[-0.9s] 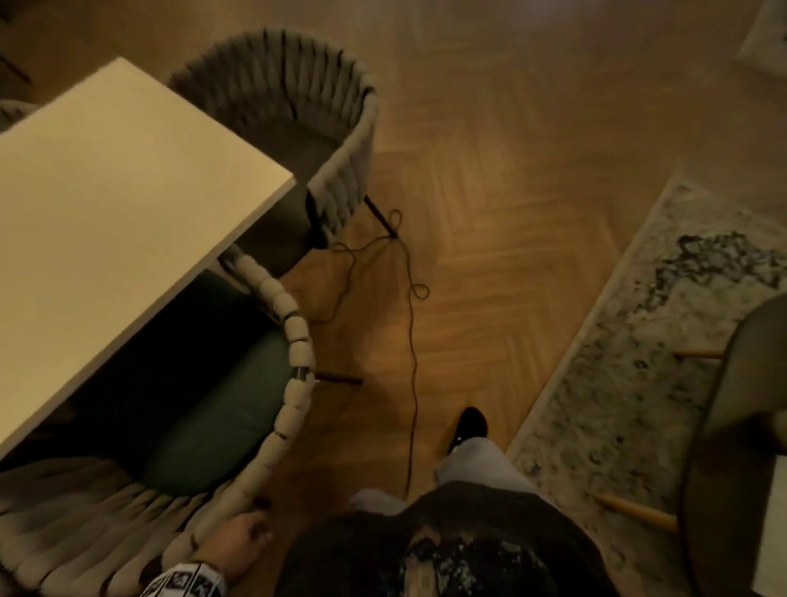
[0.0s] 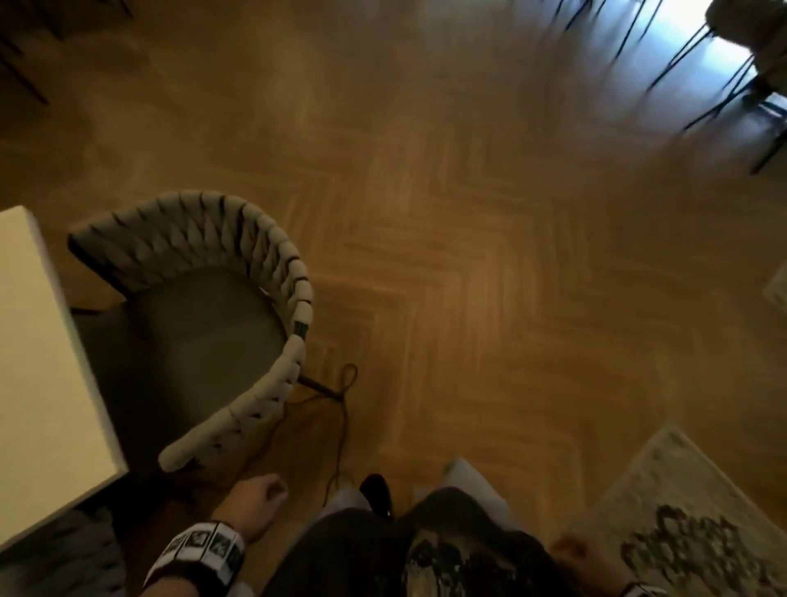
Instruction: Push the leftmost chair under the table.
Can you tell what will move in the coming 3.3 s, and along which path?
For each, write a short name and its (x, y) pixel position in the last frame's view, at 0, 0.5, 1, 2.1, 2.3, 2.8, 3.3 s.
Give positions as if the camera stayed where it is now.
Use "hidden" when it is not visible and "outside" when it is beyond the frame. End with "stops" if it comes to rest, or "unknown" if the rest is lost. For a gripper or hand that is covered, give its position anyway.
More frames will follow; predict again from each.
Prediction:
woven grey chair with olive-grey seat: (203, 332) (203, 332) (203, 332) (209, 313) (201, 313) (206, 322) (206, 321)

